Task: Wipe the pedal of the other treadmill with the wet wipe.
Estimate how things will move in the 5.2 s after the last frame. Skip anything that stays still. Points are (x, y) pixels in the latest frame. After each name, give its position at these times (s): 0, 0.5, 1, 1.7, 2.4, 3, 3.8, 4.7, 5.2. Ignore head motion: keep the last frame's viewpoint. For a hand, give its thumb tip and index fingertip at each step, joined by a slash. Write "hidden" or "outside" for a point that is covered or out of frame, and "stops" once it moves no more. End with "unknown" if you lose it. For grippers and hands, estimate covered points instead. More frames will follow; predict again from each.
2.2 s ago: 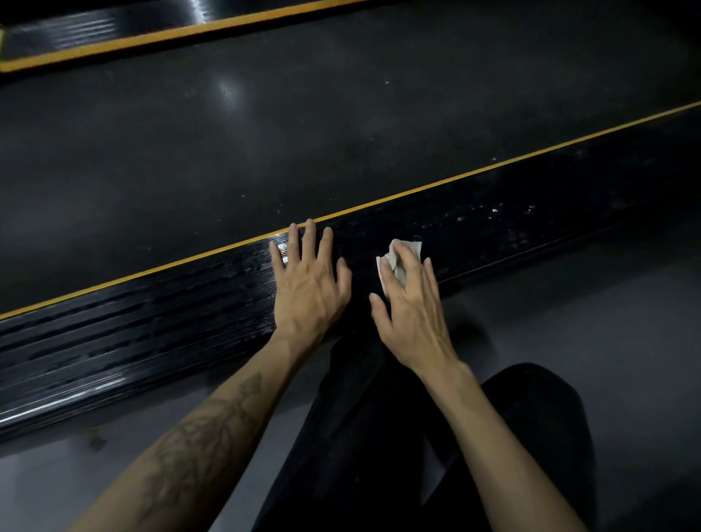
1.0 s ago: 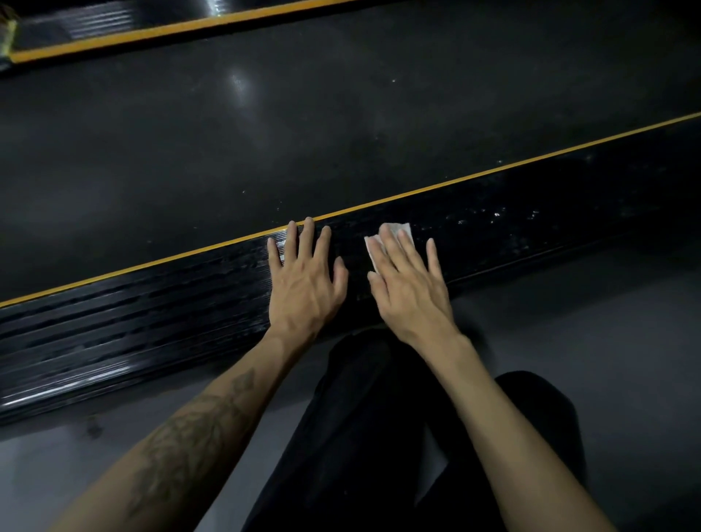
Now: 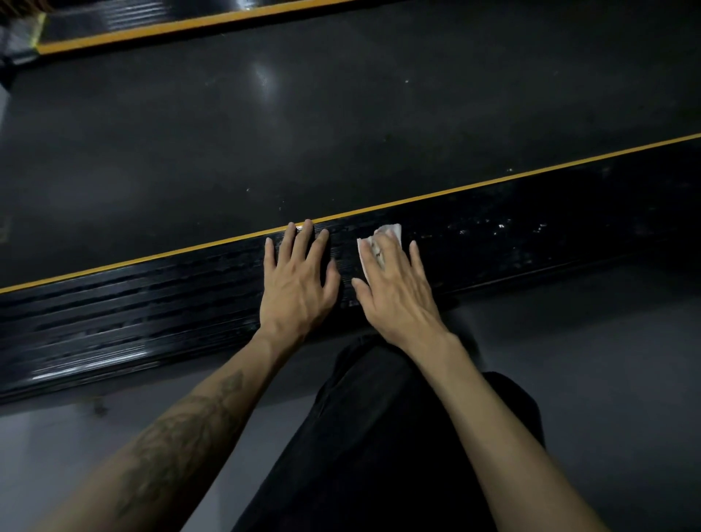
white wet wipe: (379, 246) (378, 252) (375, 248) (387, 235) (373, 216) (375, 219) (398, 226) (407, 229) (427, 241)
left hand: (331, 262)/(319, 232) (331, 261)/(319, 232) (330, 261)/(319, 232) (331, 260)/(321, 232) (329, 260)/(323, 234) (336, 261)/(331, 235) (353, 260)/(338, 229) (358, 262)/(345, 228) (359, 262)/(351, 228)
right hand: (357, 278)/(368, 242) (360, 296)/(367, 253) (356, 287)/(360, 247) (367, 271)/(374, 233) (362, 247)/(361, 205) (360, 252)/(360, 212) (380, 261)/(383, 222) (392, 260)/(395, 222) (402, 275)/(416, 234)

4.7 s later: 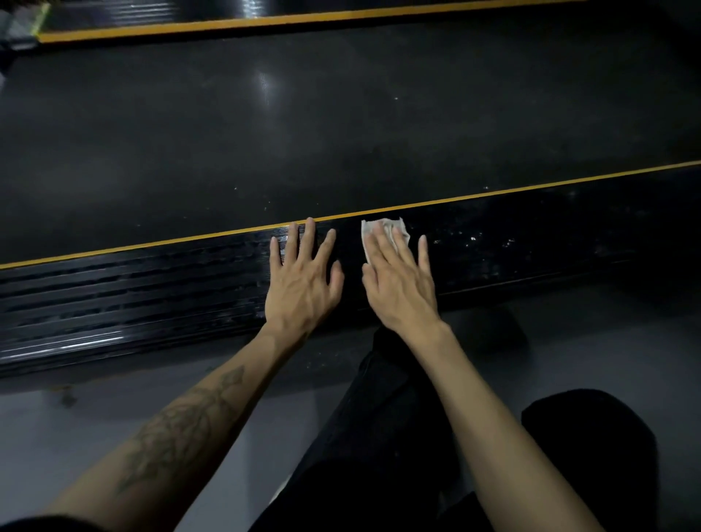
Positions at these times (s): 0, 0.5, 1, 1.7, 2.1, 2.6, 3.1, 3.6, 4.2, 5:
white wet wipe: (384, 236) (402, 248) (386, 259) (410, 263) (413, 267) (397, 268) (398, 266) (416, 273) (411, 269) (417, 270)
left hand: (336, 263)/(326, 231) (337, 263)/(331, 231) (336, 262)/(333, 234) (346, 264)/(340, 232) (348, 261)/(340, 231) (355, 261)/(344, 228) (357, 261)/(345, 229) (362, 256)/(346, 235) (368, 255)/(357, 222) (374, 255)/(362, 225)
right hand: (368, 264)/(373, 228) (376, 278)/(392, 241) (359, 296)/(373, 258) (381, 294)/(399, 260) (383, 300)/(401, 264) (375, 305)/(384, 264) (381, 296)/(387, 260) (393, 307)/(405, 267) (389, 304)/(397, 265) (399, 303)/(406, 264)

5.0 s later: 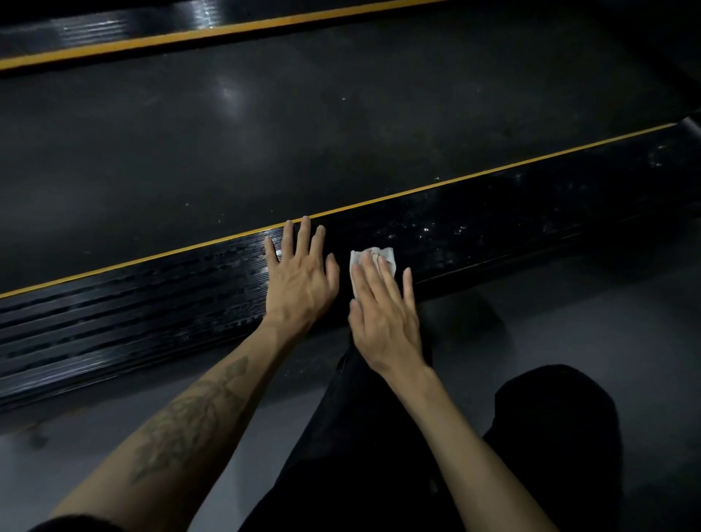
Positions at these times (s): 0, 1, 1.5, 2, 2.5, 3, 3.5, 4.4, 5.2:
white wet wipe: (372, 265) (382, 260) (372, 254) (368, 241) (380, 239) (375, 241) (361, 225) (362, 208) (380, 207)
right hand: (357, 301)/(361, 261) (361, 291)/(372, 254) (351, 289)/(359, 250) (354, 271)/(355, 238) (360, 269)/(367, 236) (355, 272)/(362, 236) (350, 252)/(347, 222) (357, 234)/(349, 199) (371, 231)/(369, 197)

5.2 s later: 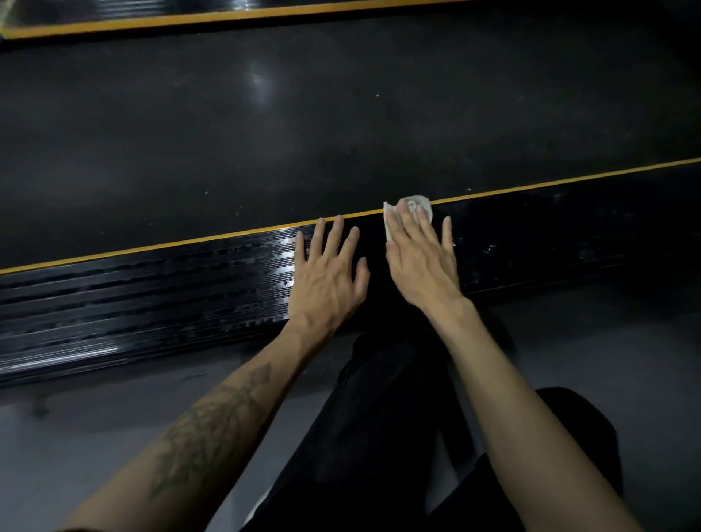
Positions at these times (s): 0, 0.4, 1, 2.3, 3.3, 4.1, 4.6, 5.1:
white wet wipe: (406, 216) (409, 217) (416, 233) (424, 237) (436, 263) (437, 271) (433, 270) (437, 265)
left hand: (361, 260)/(349, 229) (363, 259)/(352, 230) (365, 259)/(354, 228) (372, 263)/(362, 230) (376, 264)/(366, 230) (379, 267)/(371, 232) (382, 268)/(377, 233) (383, 267)/(379, 232)
right hand: (394, 241)/(396, 204) (395, 244)/(400, 206) (394, 258)/(404, 220) (403, 264)/(410, 229) (405, 290)/(423, 252) (407, 297)/(426, 259) (402, 297)/(421, 259) (414, 291)/(427, 254)

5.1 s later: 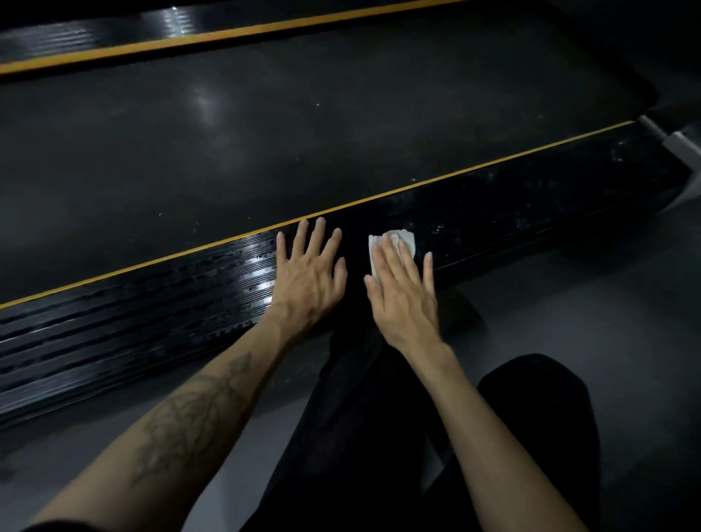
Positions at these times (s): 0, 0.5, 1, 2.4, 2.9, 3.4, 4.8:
white wet wipe: (391, 249) (413, 254) (415, 257) (414, 229) (418, 231) (405, 227) (398, 204)
left hand: (342, 258)/(334, 228) (356, 254)/(344, 223) (361, 251)/(345, 223) (367, 246)/(351, 216) (364, 243)/(351, 216) stops
right hand: (373, 277)/(381, 241) (396, 282)/(405, 246) (389, 284)/(404, 249) (398, 253)/(405, 223) (395, 255)/(403, 223) (384, 253)/(390, 222) (387, 224)/(386, 192)

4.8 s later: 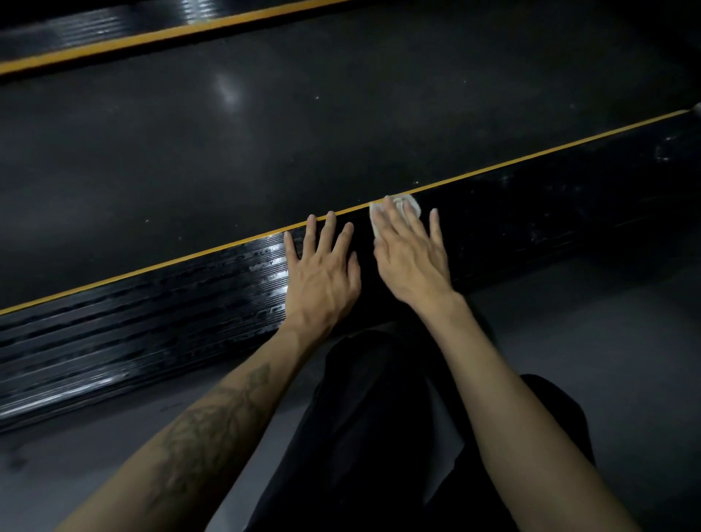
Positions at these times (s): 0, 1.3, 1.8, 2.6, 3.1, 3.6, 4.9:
white wet wipe: (394, 213) (391, 216) (399, 205) (408, 215) (419, 213) (435, 219) (432, 233)
left hand: (352, 254)/(345, 225) (353, 255)/(346, 224) (356, 254)/(352, 224) (374, 249)/(360, 221) (376, 247)/(367, 220) (384, 245)/(369, 216) (390, 246)/(375, 216)
right hand: (381, 236)/(381, 200) (376, 245)/(376, 207) (382, 232)/(384, 202) (393, 248)/(391, 213) (411, 240)/(403, 206) (420, 251)/(419, 214) (417, 268)/(413, 232)

